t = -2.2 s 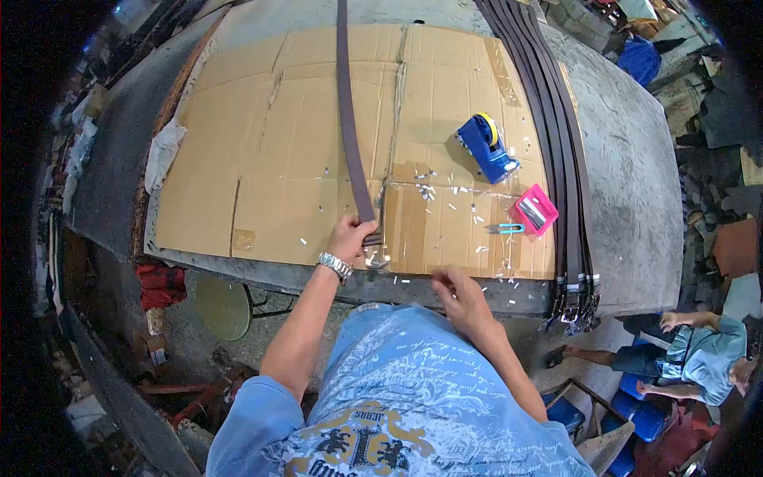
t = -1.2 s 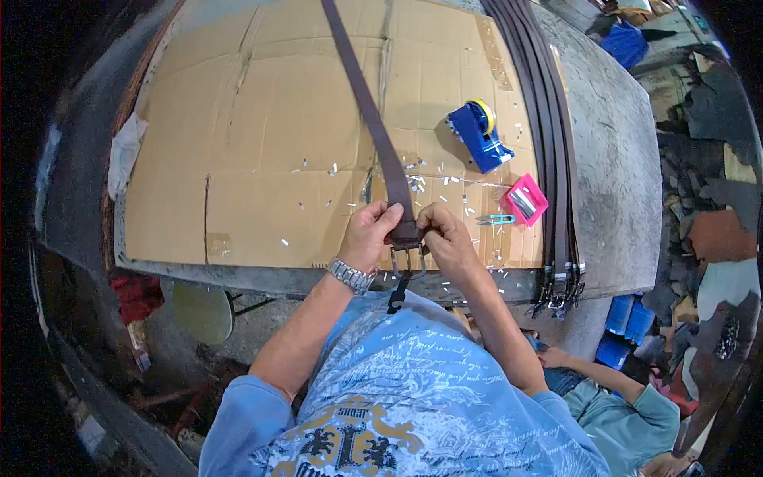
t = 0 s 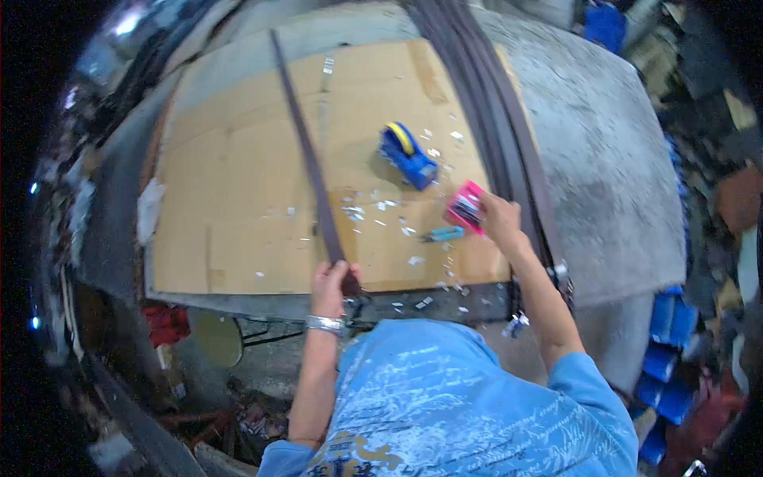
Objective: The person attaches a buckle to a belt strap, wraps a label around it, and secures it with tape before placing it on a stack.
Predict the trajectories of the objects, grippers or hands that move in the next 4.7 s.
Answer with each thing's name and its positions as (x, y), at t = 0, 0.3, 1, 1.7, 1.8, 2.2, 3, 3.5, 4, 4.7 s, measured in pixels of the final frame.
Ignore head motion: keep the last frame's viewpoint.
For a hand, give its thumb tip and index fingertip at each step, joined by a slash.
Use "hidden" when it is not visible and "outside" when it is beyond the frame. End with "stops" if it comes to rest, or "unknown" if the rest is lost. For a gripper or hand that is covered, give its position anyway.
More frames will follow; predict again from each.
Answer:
brown leather belt with buckle: (312, 167) (284, 160) (294, 179) (302, 187) (301, 191) (297, 198) (300, 195) (304, 202) (308, 206) (307, 213)
grey and black paper label: hidden hidden hidden (371, 268) (371, 272) (358, 274) (333, 281) (354, 268) (350, 289) (350, 296)
left hand: (342, 262)/(346, 264) (339, 259)/(348, 263) (349, 253)/(353, 252) (361, 283)/(353, 273) (358, 288)/(350, 275) (355, 293)/(345, 272) (348, 286)/(348, 282) (357, 295)/(349, 268) (354, 291)/(353, 278) (354, 300)/(353, 284)
right hand: (481, 213)/(481, 204) (487, 208)/(487, 201) (498, 207)/(497, 203) (379, 265)/(379, 244) (378, 269)/(377, 250) (378, 269)/(382, 263) (343, 284)/(335, 269) (375, 260)/(376, 253) (367, 281)/(373, 277) (369, 288)/(370, 285)

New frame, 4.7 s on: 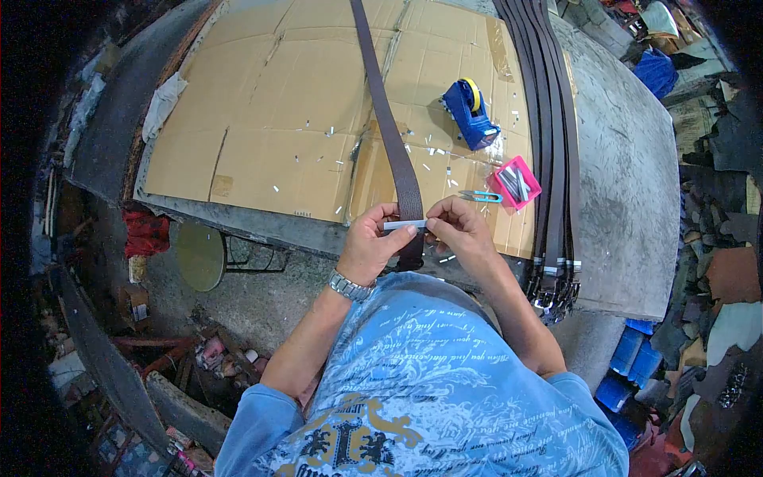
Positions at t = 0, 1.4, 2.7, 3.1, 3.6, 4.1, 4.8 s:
brown leather belt with buckle: (386, 123) (391, 118) (379, 110) (393, 106) (408, 110) (411, 118) (409, 123)
grey and black paper label: (405, 224) (406, 220) (410, 216) (418, 213) (430, 216) (434, 226) (437, 228)
left hand: (411, 229)/(410, 213) (416, 224)/(416, 211) (413, 217)/(420, 211) (423, 211)/(420, 210) (437, 213)/(435, 207) (442, 228)/(441, 227) (442, 228)/(444, 226)
right hand: (430, 221)/(430, 218) (428, 217)/(429, 222) (437, 210)/(434, 206) (446, 220)/(449, 211) (448, 220)/(443, 219) (454, 230)/(454, 232) (452, 231)/(453, 237)

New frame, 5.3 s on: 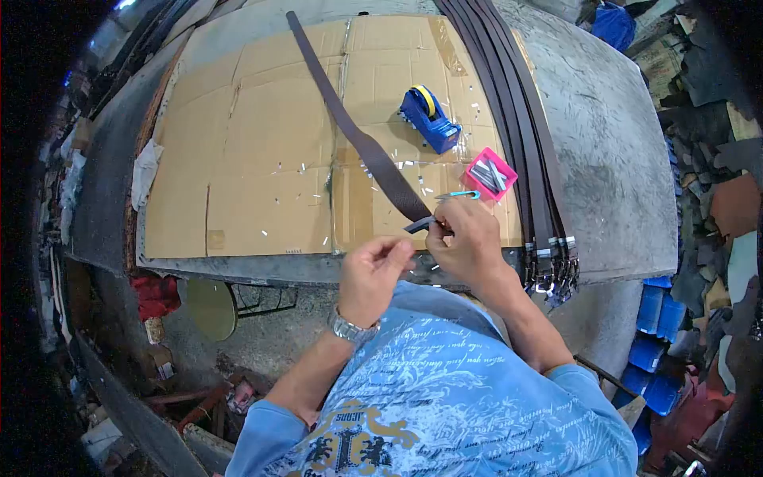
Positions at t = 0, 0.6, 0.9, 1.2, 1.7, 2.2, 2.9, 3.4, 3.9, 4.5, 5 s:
brown leather belt with buckle: (360, 141) (326, 156) (329, 156) (326, 163) (334, 170) (327, 163) (336, 162) (339, 163) (346, 160) (348, 154) (354, 148)
grey and black paper label: (420, 224) (415, 216) (424, 224) (416, 234) (427, 241) (416, 231) (421, 247) (422, 244) (422, 246) (414, 236) (424, 232)
left hand: (404, 241)/(406, 241) (402, 226)/(411, 234) (409, 232)/(414, 244) (406, 236)/(410, 251) (418, 247)/(421, 258) (408, 239)/(413, 241) (411, 253)/(414, 265) (413, 249)/(417, 259) (417, 254)/(416, 262) (410, 243)/(413, 249) (408, 236)/(409, 235)
right hand: (436, 226)/(444, 222) (435, 256)/(431, 238) (440, 222)/(440, 215) (432, 243)/(437, 240) (438, 263)/(438, 258) (440, 246)/(438, 227) (430, 246)/(430, 250) (429, 244)/(431, 247) (433, 245)/(434, 250) (423, 239)/(427, 236) (437, 234)/(437, 233)

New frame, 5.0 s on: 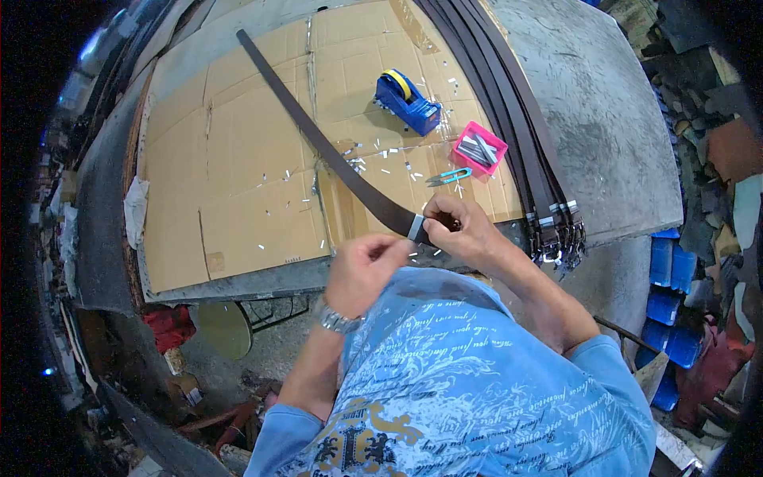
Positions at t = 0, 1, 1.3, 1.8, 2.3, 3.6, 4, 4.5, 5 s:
brown leather belt with buckle: (328, 153) (315, 119) (300, 126) (297, 122) (287, 109) (288, 107) (284, 114) (281, 129) (279, 138)
grey and black paper label: (416, 227) (388, 215) (371, 224) (353, 230) (341, 212) (344, 211) (349, 205) (343, 216) (344, 225)
piece of clear tape: hidden hidden hidden hidden hidden hidden (366, 200) (345, 215) (345, 225)
left hand: (399, 235)/(400, 232) (373, 211)/(378, 213) (359, 220)/(363, 225) (344, 224)/(352, 228) (331, 210)/(335, 215) (330, 210)/(336, 216) (337, 204)/(341, 211) (336, 218)/(337, 224) (336, 228)/(337, 231)
right hand: (430, 227)/(430, 225) (402, 216)/(400, 219) (378, 223)/(387, 231) (357, 226)/(370, 234) (435, 132)/(436, 129) (441, 118)/(450, 107) (373, 193)/(386, 177) (352, 216)/(361, 200) (355, 224)/(361, 209)

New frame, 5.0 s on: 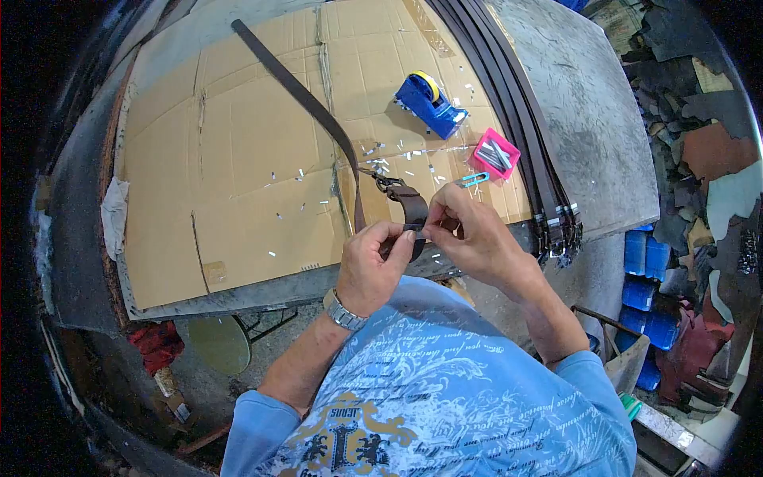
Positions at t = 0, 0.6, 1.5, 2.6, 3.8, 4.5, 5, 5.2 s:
right hand: (431, 231)/(440, 217) (431, 230)/(441, 217) (419, 228)/(416, 229) (426, 237)/(433, 224) (427, 243)/(438, 224) (427, 238)/(436, 220) (437, 228)/(444, 224) (428, 230)/(427, 234)

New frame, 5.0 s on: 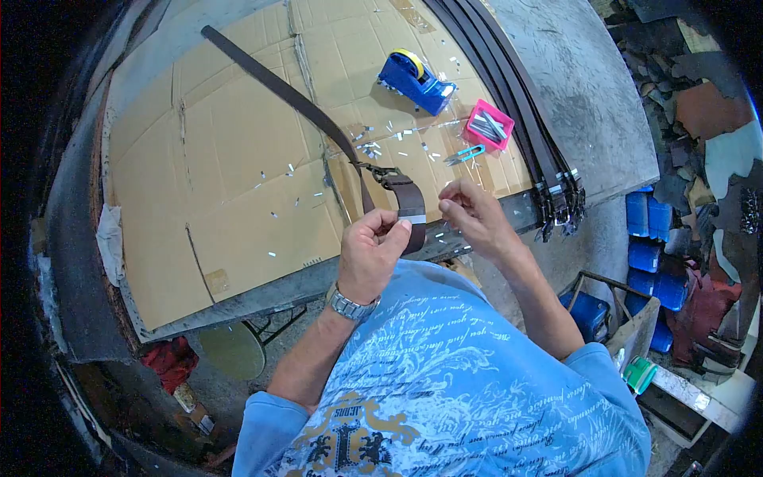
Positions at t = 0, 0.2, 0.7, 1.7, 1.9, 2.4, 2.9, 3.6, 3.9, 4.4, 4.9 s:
brown leather belt with buckle: (333, 131) (334, 131) (326, 113) (357, 80) (360, 82) (359, 91) (369, 92) (361, 101) (363, 109) (358, 110) (360, 117)
grey and black paper label: (414, 219) (413, 218) (415, 224) (430, 220) (432, 216) (427, 209) (431, 207) (442, 190) (440, 194) (432, 193) (449, 197)
piece of clear tape: hidden hidden hidden hidden hidden hidden (448, 97) (475, 198) (471, 203) (462, 200) (459, 195)
left hand: (405, 222)/(407, 224) (405, 222)/(408, 224) (411, 216)/(411, 224) (436, 221)/(433, 213) (444, 223)/(435, 207) (438, 215)/(430, 196) (434, 205)/(433, 201) (470, 200)/(443, 177) (466, 201)/(446, 182) (458, 199)/(437, 181) (456, 210)/(452, 185)
right hand: (438, 207)/(445, 203) (429, 210)/(428, 215) (432, 216)/(428, 232) (439, 86)/(437, 85) (440, 80)/(439, 80) (449, 93)/(451, 86) (449, 97)/(454, 87) (483, 189)/(477, 160) (482, 197)/(474, 169) (473, 198)/(466, 195) (471, 192)/(468, 195)

